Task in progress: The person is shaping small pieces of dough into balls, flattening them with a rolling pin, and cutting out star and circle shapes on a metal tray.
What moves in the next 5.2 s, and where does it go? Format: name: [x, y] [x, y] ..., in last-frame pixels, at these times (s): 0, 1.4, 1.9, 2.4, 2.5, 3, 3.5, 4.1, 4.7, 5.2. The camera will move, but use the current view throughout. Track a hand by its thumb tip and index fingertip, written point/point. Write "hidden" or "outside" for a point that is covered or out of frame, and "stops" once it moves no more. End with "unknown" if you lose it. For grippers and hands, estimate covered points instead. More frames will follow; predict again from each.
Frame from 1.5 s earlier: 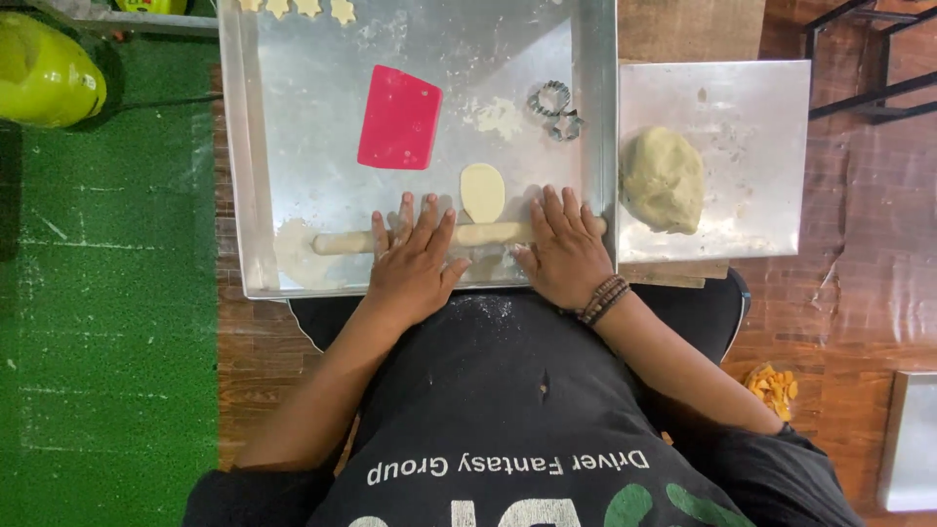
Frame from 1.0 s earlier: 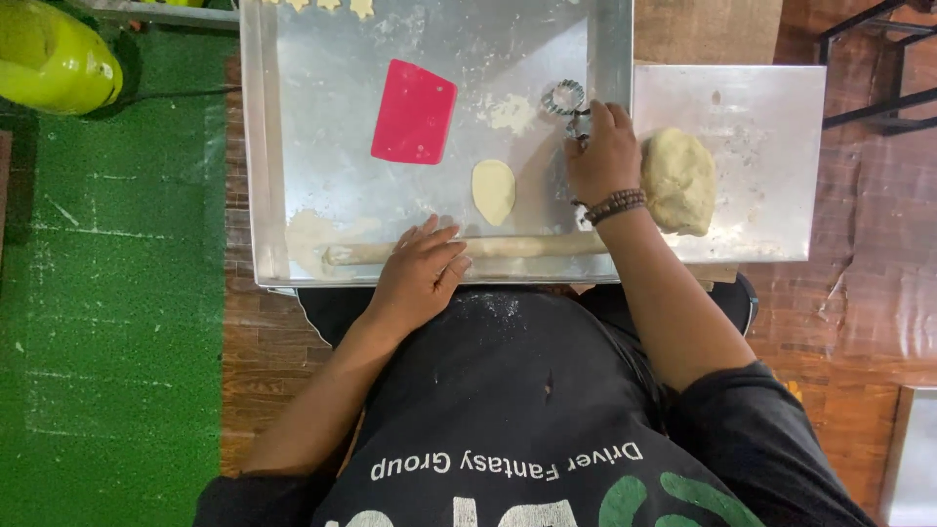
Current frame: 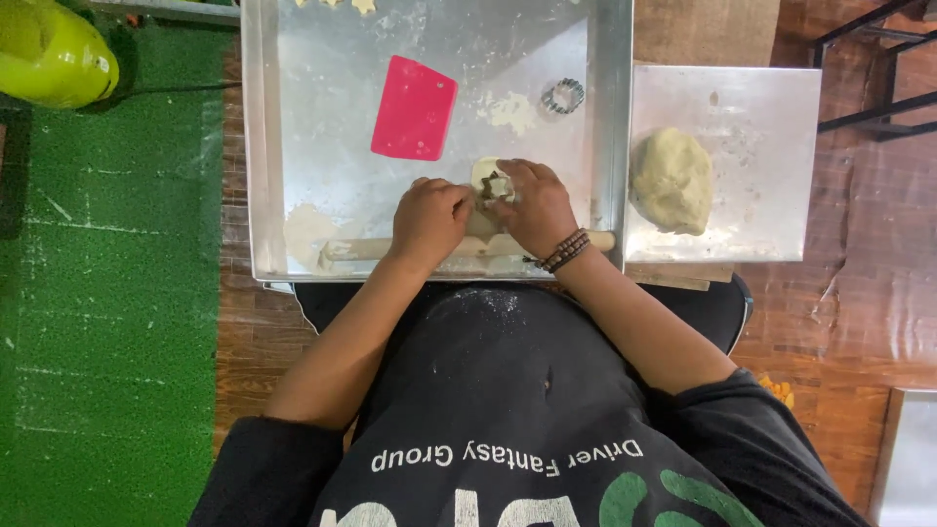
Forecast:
pink plastic dough scraper: [413, 108] [498, 162] [524, 192] [521, 204] [520, 204] [519, 202] [520, 186] [560, 116] stops
metal star cookie cutter: [498, 187] hidden hidden hidden hidden hidden hidden [496, 189] [496, 186] [525, 179]
left hand: [466, 204]/[467, 198] [477, 164]/[475, 166] [516, 120]/[513, 97] [548, 128]/[519, 90] [548, 131]/[519, 94] [548, 130]/[519, 91] [523, 113]/[503, 77] [469, 176]/[475, 163] stops
right hand: [502, 199]/[500, 165] [531, 164]/[528, 163] [528, 176]/[533, 176] [548, 169]/[540, 174] [546, 168]/[539, 174] [549, 168]/[539, 174] [538, 172]/[533, 177] [538, 175]/[538, 165] [499, 197]/[505, 154] [518, 179]/[509, 164]

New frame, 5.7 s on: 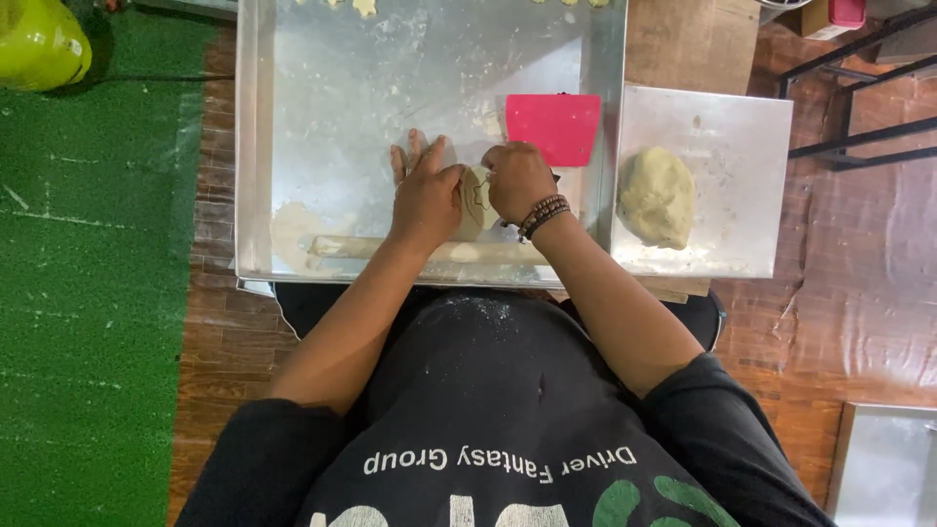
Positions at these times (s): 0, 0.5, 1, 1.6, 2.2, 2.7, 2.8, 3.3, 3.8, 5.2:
pink plastic dough scraper: [553, 129] [553, 129] [553, 129] [553, 129] [537, 127] [557, 154] [545, 179] [527, 204] [526, 200] [522, 188]
small piece of dough: [474, 203] [475, 205] [490, 212] [537, 213] stops
left hand: [455, 186]/[465, 172] [455, 184]/[463, 171] [456, 187]/[464, 172] [455, 186]/[463, 173] [455, 190]/[466, 182] [457, 191]/[460, 196] [459, 191]/[465, 179] [461, 192]/[465, 181] [461, 191]/[466, 181] [453, 188]/[459, 176]
right hand: [494, 176]/[487, 166] [496, 180]/[487, 173] [510, 227]/[503, 227] [574, 200]/[559, 178] [567, 154]/[527, 108] [572, 162]/[617, 101] [557, 180]/[590, 122] [533, 192]/[566, 158] [533, 189]/[560, 163] [533, 175]/[562, 151]

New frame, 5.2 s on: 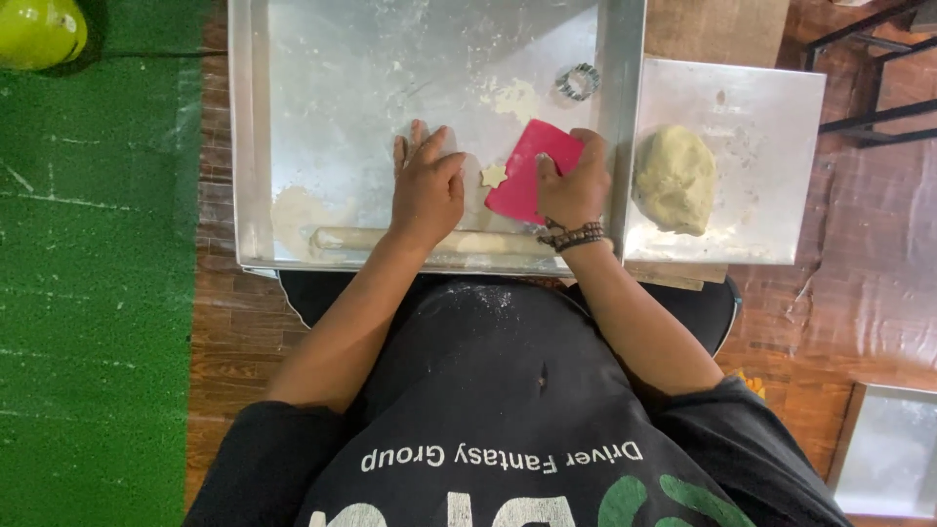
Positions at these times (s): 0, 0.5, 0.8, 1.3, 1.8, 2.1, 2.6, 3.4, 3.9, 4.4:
pink plastic dough scraper: [531, 171] [526, 167] [512, 147] [468, 27] outside outside [427, 30] [526, 73] stops
small piece of dough: [547, 195] [547, 195] [547, 195] [547, 195] [547, 195] [547, 195] [547, 195] [547, 195] [526, 186] [481, 165]
star-shaped dough cookie: [493, 176] [493, 171] [480, 152] [435, 30] outside stops
left hand: [459, 171]/[466, 159] [378, 106]/[391, 92] [366, 74]/[355, 52] [379, 79]/[356, 48] [384, 77]/[357, 49] [384, 80]/[358, 50] [385, 79]/[359, 51] [381, 74]/[361, 49] [386, 80]/[365, 57] [505, 137]/[501, 108]
right hand: [543, 158]/[574, 132] [536, 151]/[567, 130] [527, 129]/[554, 111] outside outside outside outside [565, 68]/[573, 41] [529, 195]/[556, 181] [498, 187]/[508, 162]

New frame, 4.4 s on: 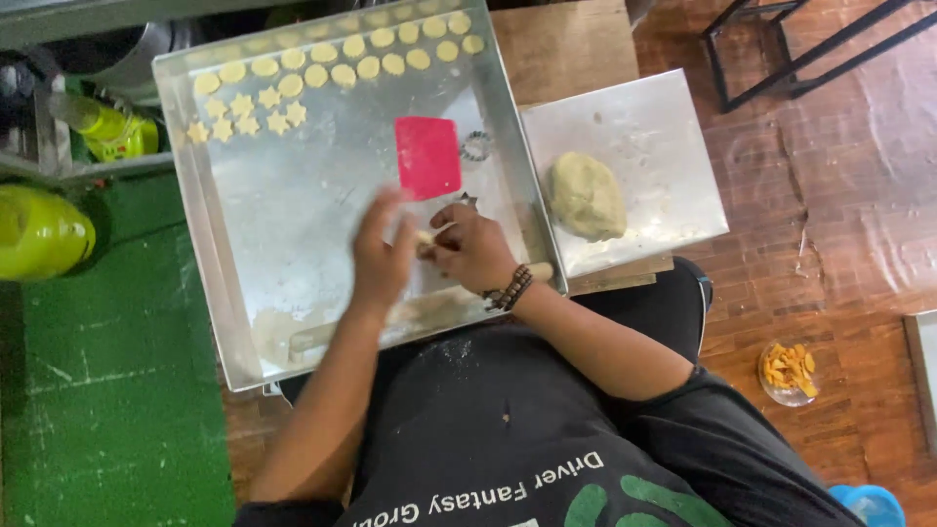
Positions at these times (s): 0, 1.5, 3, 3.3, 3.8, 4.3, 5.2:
left hand: [410, 216]/[401, 194] [439, 291]/[422, 167] [459, 282]/[439, 175] [443, 255]/[413, 157] [419, 231]/[419, 211] [431, 248]/[429, 225] [413, 248]/[424, 237]
right hand: [426, 256]/[429, 233] [392, 236]/[366, 238] [506, 309]/[494, 198] [499, 307]/[479, 188] [435, 213]/[413, 198] [448, 216]/[420, 194] [429, 265]/[419, 240]

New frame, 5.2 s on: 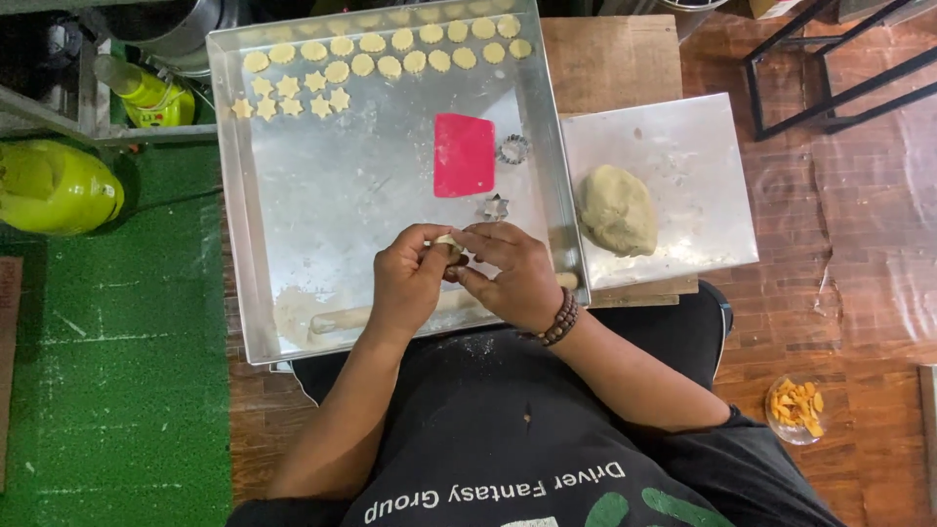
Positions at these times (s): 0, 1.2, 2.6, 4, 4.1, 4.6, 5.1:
small piece of dough: [445, 244] [466, 260] [469, 263] [462, 297] [461, 300] [469, 295] [482, 296]
left hand: [444, 243]/[456, 233] [471, 265]/[474, 252] [473, 273]/[476, 257] [463, 305]/[475, 285] [463, 306]/[474, 286] [462, 307]/[460, 264] [489, 307]/[481, 251]
right hand: [458, 261]/[453, 235] [625, 218]/[625, 211] [645, 232]/[620, 221] [631, 275]/[607, 258] [615, 273]/[598, 261] [482, 290]/[467, 281] [489, 279]/[486, 273]

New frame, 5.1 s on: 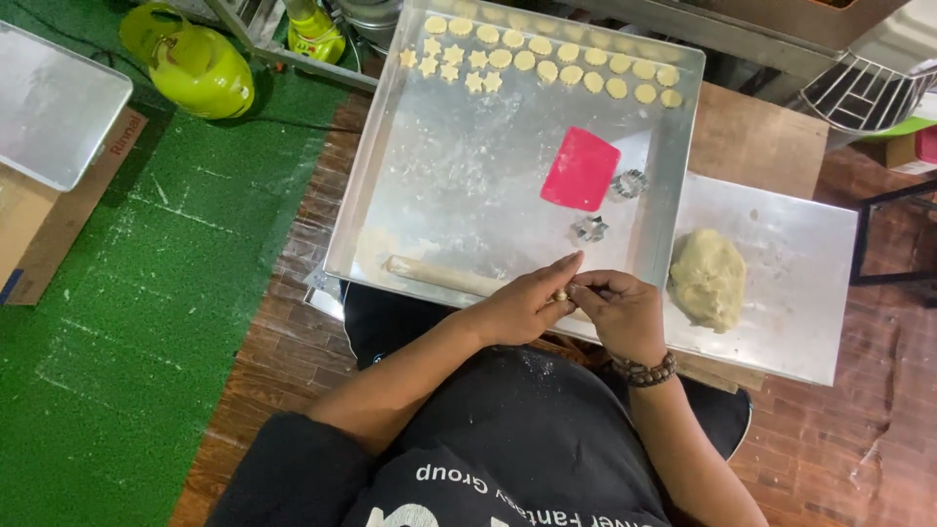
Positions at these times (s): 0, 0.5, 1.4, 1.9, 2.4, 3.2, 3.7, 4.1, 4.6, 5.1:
small piece of dough: [562, 296] [561, 281] [548, 275] [554, 282] [562, 277] [558, 286] [555, 272] [553, 276] [564, 272] hidden
left hand: [567, 307]/[581, 253] [548, 289]/[575, 265] [551, 282]/[560, 265] [537, 282]/[562, 273] [552, 284]/[571, 253] [537, 283]/[569, 277] [552, 277]/[564, 256] [543, 273]/[558, 275] [548, 271]/[557, 268] [561, 237]/[572, 243]
right hand: [575, 283]/[573, 277] [564, 280]/[575, 275] [560, 280]/[561, 267] [553, 288]/[559, 274] [576, 285]/[579, 276] [561, 297]/[566, 274] [561, 281]/[575, 274] [562, 292]/[564, 270] [569, 281]/[581, 270] [545, 273]/[540, 272]

